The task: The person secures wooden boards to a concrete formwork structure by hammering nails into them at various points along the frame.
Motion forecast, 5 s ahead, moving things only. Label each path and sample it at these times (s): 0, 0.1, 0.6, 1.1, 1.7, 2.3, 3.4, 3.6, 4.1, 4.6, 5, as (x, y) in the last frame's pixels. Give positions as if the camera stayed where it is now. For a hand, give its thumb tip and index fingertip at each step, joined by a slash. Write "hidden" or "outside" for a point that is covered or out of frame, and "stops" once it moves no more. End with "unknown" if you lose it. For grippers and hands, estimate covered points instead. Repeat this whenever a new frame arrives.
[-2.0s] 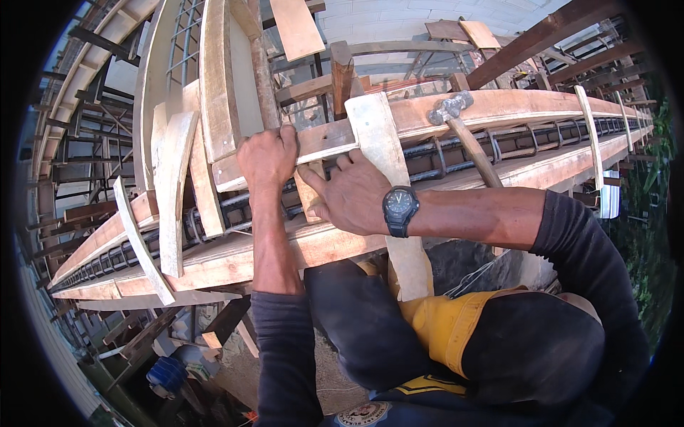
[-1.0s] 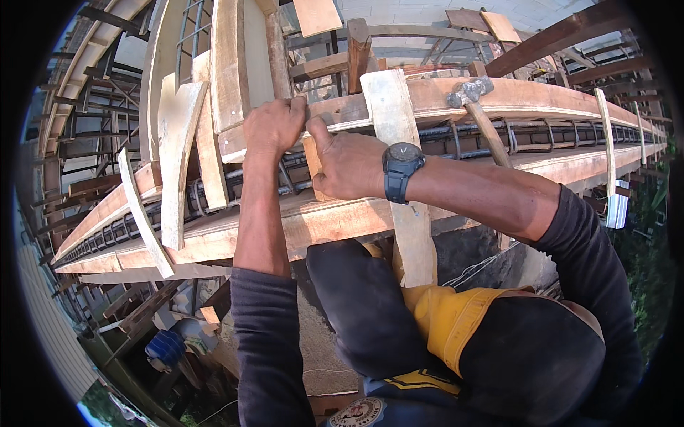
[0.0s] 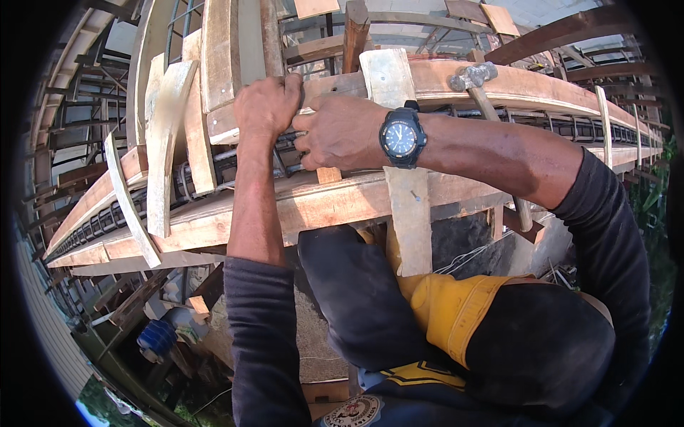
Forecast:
ball-peen hammer with wooden handle: (486, 108) (486, 108) (486, 108) (486, 108) (486, 108) (486, 108) (486, 108) (486, 113) (504, 205) (535, 223) (600, 258)
short wooden spacer block: (327, 171) (325, 169) (332, 173) (323, 177) (343, 174) (338, 142) stops
right hand: (325, 156)/(319, 155) (323, 156)/(318, 155) (334, 161)/(329, 159) (315, 158)/(320, 156) (339, 163)/(334, 162) (360, 175)/(347, 136) (475, 109)/(504, 82) (490, 134)/(507, 125) (520, 232)/(503, 230) (516, 248)/(502, 228) (525, 238)/(528, 221)

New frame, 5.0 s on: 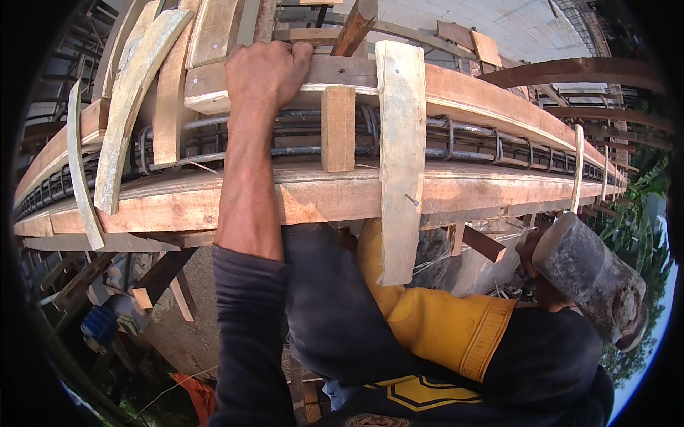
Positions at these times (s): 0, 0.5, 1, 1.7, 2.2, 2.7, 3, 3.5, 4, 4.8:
ball-peen hammer with wooden handle: (582, 278) (568, 314) (465, 237) (442, 150) (485, 200) (512, 228) (470, 171) (545, 276) (482, 229) (564, 285)
left hand: (302, 44)/(278, 66) (306, 42)/(282, 65) (301, 43)/(282, 65) (307, 44)/(288, 62) (306, 44)/(285, 67) (305, 43)/(284, 67) (308, 43)/(288, 69) (311, 44)/(291, 64) (320, 38)/(298, 55) (314, 41)/(293, 59)
right hand: (515, 257)/(514, 241) (510, 273)/(519, 256) (489, 270)/(497, 244) (428, 213)/(425, 185) (481, 239)/(476, 212) (490, 251)/(492, 226) (452, 233)/(466, 211) (502, 277)/(505, 247) (503, 267)/(512, 241) (519, 273)/(524, 254)

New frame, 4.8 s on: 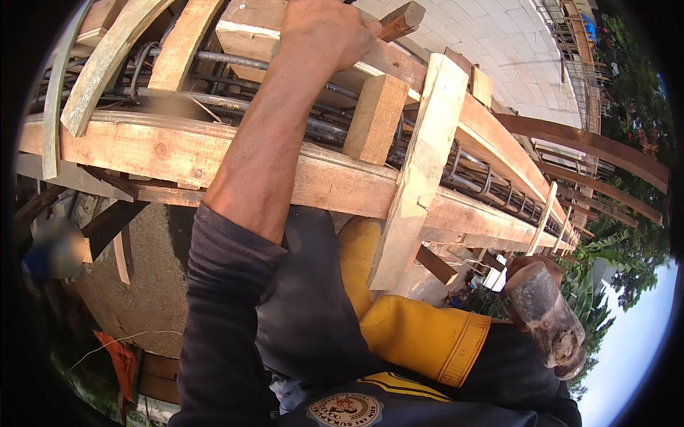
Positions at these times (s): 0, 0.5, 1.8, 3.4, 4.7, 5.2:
ball-peen hammer with wooden handle: (543, 310) (477, 242) (546, 264) (471, 76) (474, 82) (464, 83)
short wooden spacer block: (375, 120) (375, 120) (375, 120) (199, 104) (277, 114) (261, 101)
left hand: (374, 23)/(338, 31) (367, 25)/(332, 32) (371, 27)/(335, 39) (268, 120)/(221, 74) (298, 143)/(280, 109) (288, 148)/(290, 98)
right hand: (502, 295)/(506, 279) (482, 279)/(487, 259) (496, 255)/(486, 260) (463, 98)/(473, 107) (473, 100)/(478, 106) (464, 105)/(472, 108)

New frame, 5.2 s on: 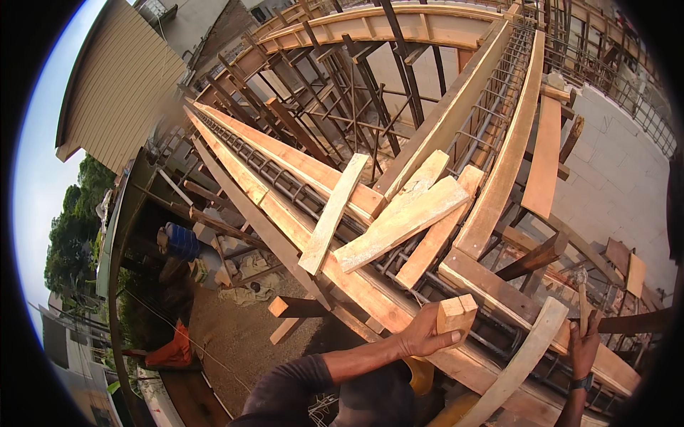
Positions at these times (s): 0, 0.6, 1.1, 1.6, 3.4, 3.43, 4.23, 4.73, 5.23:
ball-peen hammer with wooden handle: (584, 304) (587, 307) (589, 307) (587, 309) (573, 305) (574, 305) (570, 324) (570, 347) (558, 346)
short wooden spacer block: (456, 316) hidden hidden hidden (524, 246) (524, 250) (517, 254) (521, 261) (517, 263)
left hand: (458, 339)/(468, 318) outside outside (372, 384)/(399, 376) (523, 267)/(520, 234) (525, 270)/(522, 238) (524, 270)/(503, 261) (530, 279)/(509, 265) (523, 275)/(508, 257)
right hand: (578, 323)/(586, 324) (581, 324)/(587, 332) (580, 325)/(585, 329) (578, 325)/(583, 328) (565, 320)/(575, 321) (565, 320)/(575, 320) (563, 341)/(579, 329) (563, 360)/(579, 340) (566, 334)/(564, 347)

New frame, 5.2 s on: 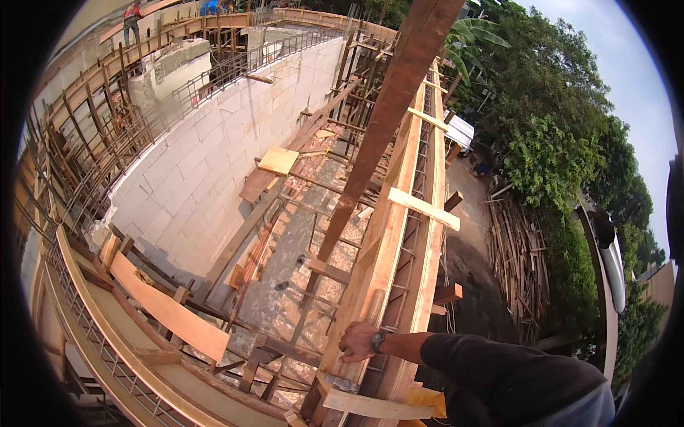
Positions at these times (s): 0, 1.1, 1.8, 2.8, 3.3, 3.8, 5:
ball-peen hammer with wooden handle: (353, 361) (358, 354) (352, 357) (350, 353) (353, 352) (353, 359) (320, 350)
short wooden spacer block: (295, 420) (307, 419) (296, 423) (288, 422) (291, 424) (295, 422) (301, 404)
left hand: (307, 420)/(291, 423) (319, 421)/(296, 419) (307, 418)/(284, 426) (302, 419)/(280, 425) (304, 421)/outside (307, 420)/(288, 423) (314, 407)/(295, 406)
right hand: (343, 359)/(352, 349) (355, 351)/(358, 340) (344, 352)/(354, 343) (335, 356)/(352, 347) (340, 356)/(348, 343) (362, 367)/(345, 347) (327, 359)/(319, 346)

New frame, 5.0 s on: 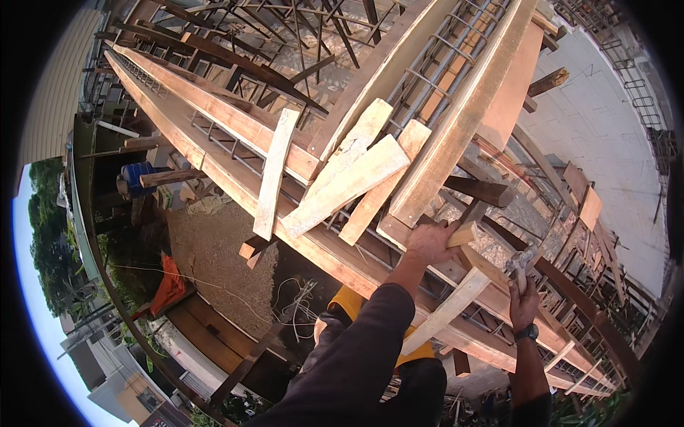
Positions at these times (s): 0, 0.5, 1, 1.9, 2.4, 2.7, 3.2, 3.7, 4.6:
ball-peen hammer with wooden handle: (520, 278) (484, 126) (483, 126) (482, 133) (488, 136) (495, 149) (508, 158) (499, 145) (472, 137)
short wooden spacer block: (462, 235) (470, 245) (441, 280) (228, 176) (229, 174) (229, 174) (233, 172) (238, 172) (372, 148)
left hand: (458, 250)/(457, 224) (466, 260)/(461, 241) (432, 294)/(440, 270) (227, 175)/(219, 175) (233, 172)/(224, 175) (235, 171)/(223, 175) (236, 168)/(227, 171) (240, 171)/(232, 172) (374, 157)/(365, 141)
right hand: (512, 283)/(520, 275) (475, 131)/(488, 125) (470, 126)/(494, 108) (453, 140)/(498, 117) (461, 145)/(501, 121) (469, 154)/(507, 135) (492, 160)/(520, 130) (474, 146)/(512, 123) (445, 147)/(487, 124)

